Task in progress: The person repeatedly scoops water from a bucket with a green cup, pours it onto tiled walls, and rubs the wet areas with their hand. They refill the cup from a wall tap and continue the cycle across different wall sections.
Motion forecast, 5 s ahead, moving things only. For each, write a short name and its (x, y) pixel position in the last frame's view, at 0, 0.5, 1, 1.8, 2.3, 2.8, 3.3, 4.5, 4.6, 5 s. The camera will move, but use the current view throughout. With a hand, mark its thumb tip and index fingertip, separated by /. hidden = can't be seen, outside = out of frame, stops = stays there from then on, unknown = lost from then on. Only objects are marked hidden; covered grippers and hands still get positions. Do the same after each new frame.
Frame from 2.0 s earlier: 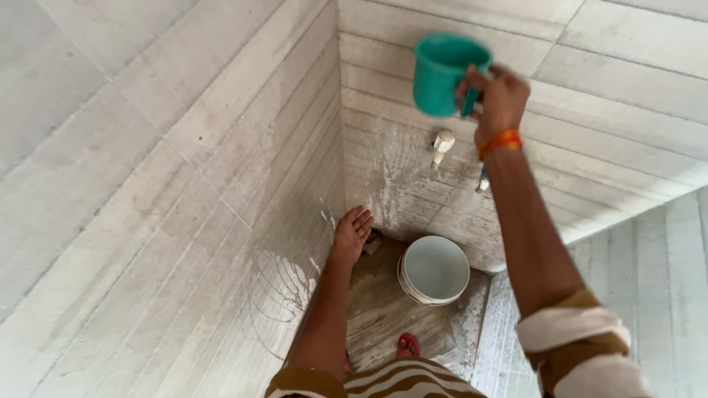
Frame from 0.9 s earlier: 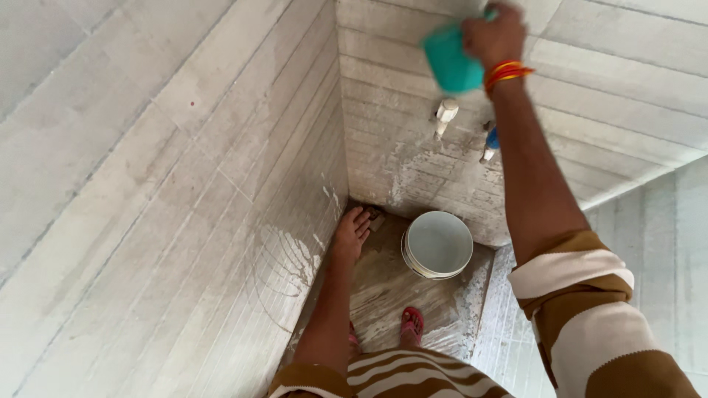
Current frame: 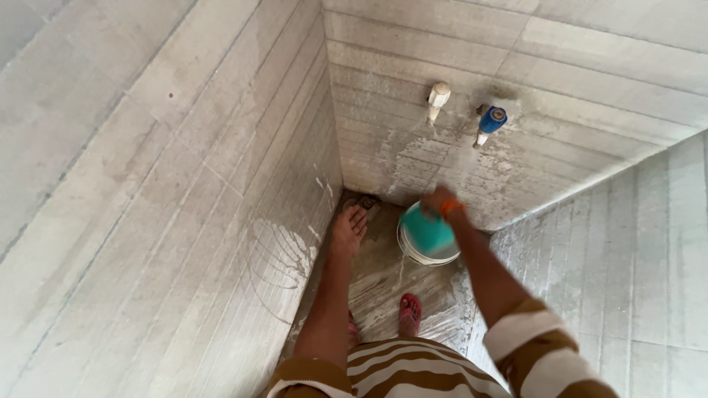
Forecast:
green plastic cup: (426, 228) (445, 169) (457, 172) (467, 168) (455, 179) (409, 229) (352, 196) (327, 193) (333, 188) (378, 270)
left hand: (349, 207)/(357, 205) (360, 196)/(371, 194) (365, 210)/(374, 210) (382, 206)/(391, 204) (385, 206)/(392, 204) (369, 220)/(375, 218) (313, 210)/(324, 210) (305, 210)/(312, 212) (306, 214)/(314, 214) (312, 229)/(322, 229)
right hand: (422, 199)/(427, 205) (459, 138)/(467, 150) (469, 171)/(469, 170) (479, 176)/(481, 166) (471, 185)/(475, 172) (436, 217)/(429, 209) (354, 191)/(361, 177) (342, 190)/(351, 170) (355, 199)/(363, 178) (379, 249)/(385, 249)

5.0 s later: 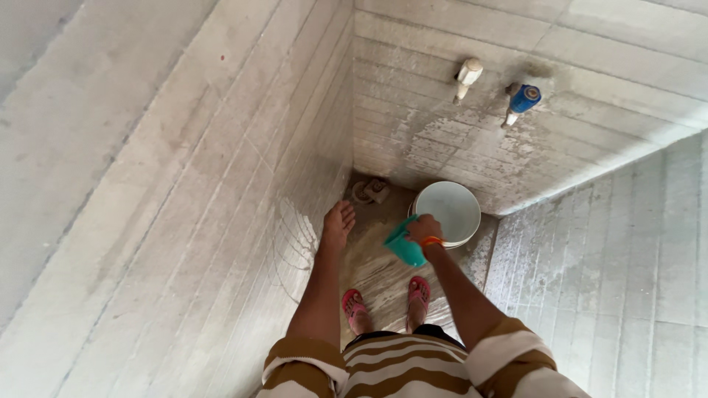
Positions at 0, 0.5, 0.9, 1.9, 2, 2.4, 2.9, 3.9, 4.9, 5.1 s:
green plastic cup: (406, 242) (395, 171) (487, 199) (497, 171) (498, 165) (499, 159) (508, 152) (509, 171) (513, 146) (529, 91)
left hand: (339, 200)/(348, 200) (355, 159)/(366, 155) (424, 156)/(432, 154) (452, 95)/(445, 92) (448, 95)/(445, 90) (445, 99)/(448, 95) (463, 103)/(470, 109) (485, 138)/(487, 129) (458, 92)/(450, 84) (491, 73)/(479, 54)
right hand: (408, 221)/(413, 221) (407, 158)/(421, 141) (514, 192)/(514, 200) (510, 174)/(508, 176) (512, 170)/(510, 172) (514, 165)/(513, 168) (523, 163)/(520, 165) (527, 168)/(529, 164) (535, 134)/(531, 125) (549, 82)/(547, 65)

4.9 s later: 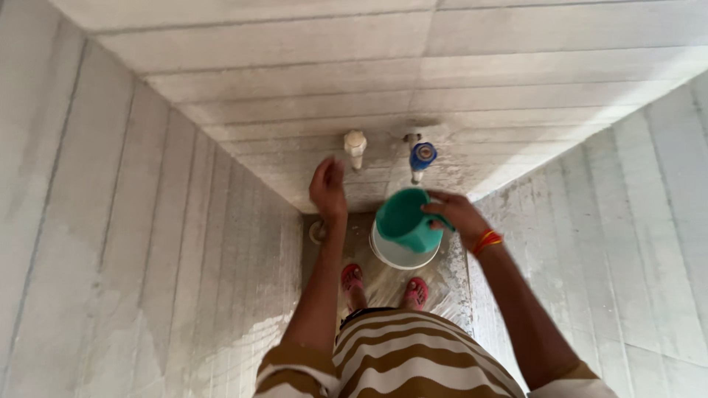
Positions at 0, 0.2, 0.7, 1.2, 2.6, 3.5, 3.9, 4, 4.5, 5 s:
green plastic cup: (408, 220) (391, 188) (410, 150) (401, 139) (427, 183) (436, 175) (436, 174) (430, 175) (409, 133) (407, 209)
left hand: (342, 167)/(333, 158) (363, 151)/(346, 132) (379, 153)/(368, 131) (372, 157)/(369, 163) (373, 169)/(368, 182) (360, 178)/(358, 162) (355, 175)/(354, 166) (356, 172)/(349, 159) (362, 155)/(350, 148) (371, 203)/(376, 205)
right hand: (425, 207)/(422, 191) (404, 182)/(405, 151) (396, 118)/(400, 70) (419, 113)/(422, 71) (467, 162)/(460, 152) (479, 157)/(472, 147) (472, 156)/(467, 145) (459, 155)/(456, 144) (377, 125)/(375, 114) (373, 206)/(370, 199)

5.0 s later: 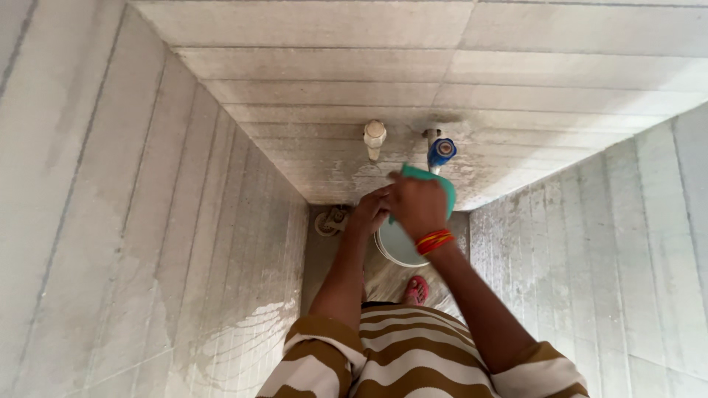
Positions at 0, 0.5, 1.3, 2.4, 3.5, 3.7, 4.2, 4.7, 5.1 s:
green plastic cup: (429, 193) (444, 209) (424, 197) (319, 130) (386, 249) (433, 269) (436, 169) (439, 173) (442, 184)
left hand: (387, 189)/(392, 192) (399, 202)/(402, 191) (393, 196)/(396, 187) (280, 149)/(278, 136) (327, 219)/(324, 214) (311, 243)/(307, 234) (303, 249)/(310, 239) (349, 213)/(360, 199) (341, 238)/(354, 223)
right hand: (395, 189)/(392, 182) (452, 202)/(459, 195) (444, 202)/(446, 188) (356, 131)/(355, 105) (385, 244)/(391, 219) (424, 241)/(434, 230) (445, 172)/(449, 161) (451, 185)/(458, 169) (456, 192)/(461, 175)

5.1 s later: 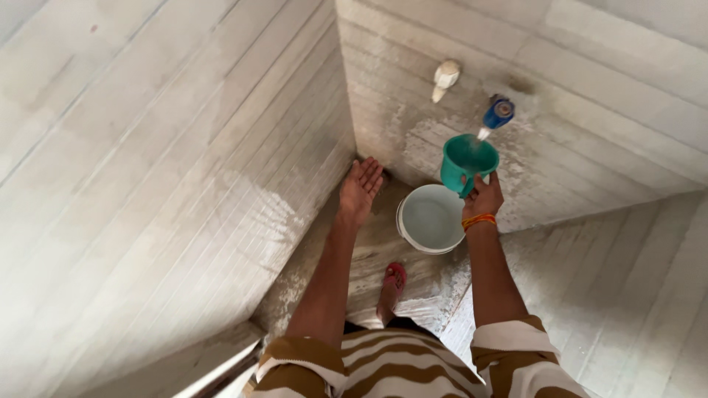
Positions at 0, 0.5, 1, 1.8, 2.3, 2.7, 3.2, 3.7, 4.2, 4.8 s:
green plastic cup: (468, 164) (348, 208) (301, 262) (67, 198) (300, 231) (218, 256) (65, 333) (230, 308) (110, 383) (199, 287)
left hand: (354, 163)/(371, 159) (270, 225)/(290, 212) (221, 273)/(239, 256) (144, 245)/(163, 219) (202, 289)/(216, 270) (165, 299)/(181, 275) (90, 351)/(105, 316) (149, 360)/(161, 334) outside/(92, 377) (158, 325)/(167, 292)
right hand: (477, 175)/(489, 165) (372, 222)/(377, 201) (324, 244)/(322, 244) (83, 159)/(69, 144) (309, 204)/(308, 202) (204, 242)/(215, 237) (104, 291)/(99, 284) (201, 291)/(204, 281) (83, 380)/(79, 347) (220, 271)/(217, 249)

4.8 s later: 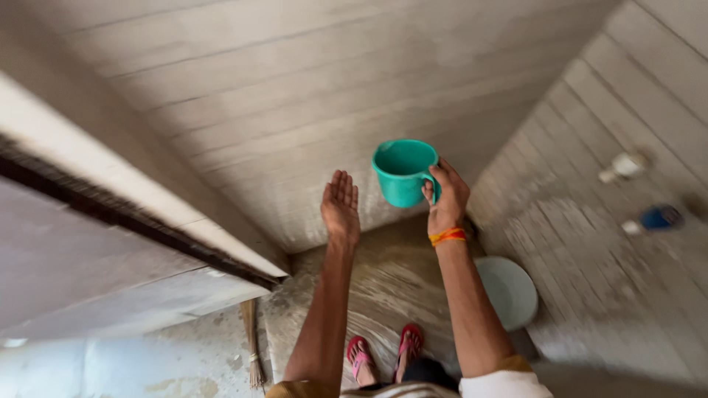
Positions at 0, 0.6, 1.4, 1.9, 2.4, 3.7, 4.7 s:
green plastic cup: (404, 171) (566, 233) (594, 239) (596, 241) (592, 240) (465, 195) (216, 181)
left hand: (327, 187)/(340, 173) (506, 177)/(517, 177) (554, 223)/(552, 228) (551, 216)/(561, 226) (552, 214)/(560, 223) (404, 201)/(413, 190) (193, 230)/(204, 210)
right hand: (434, 167)/(433, 156) (589, 238)/(586, 239) (603, 251)/(605, 245) (610, 252)/(612, 245) (605, 251)/(613, 244) (490, 200)/(482, 190) (220, 161)/(222, 160)

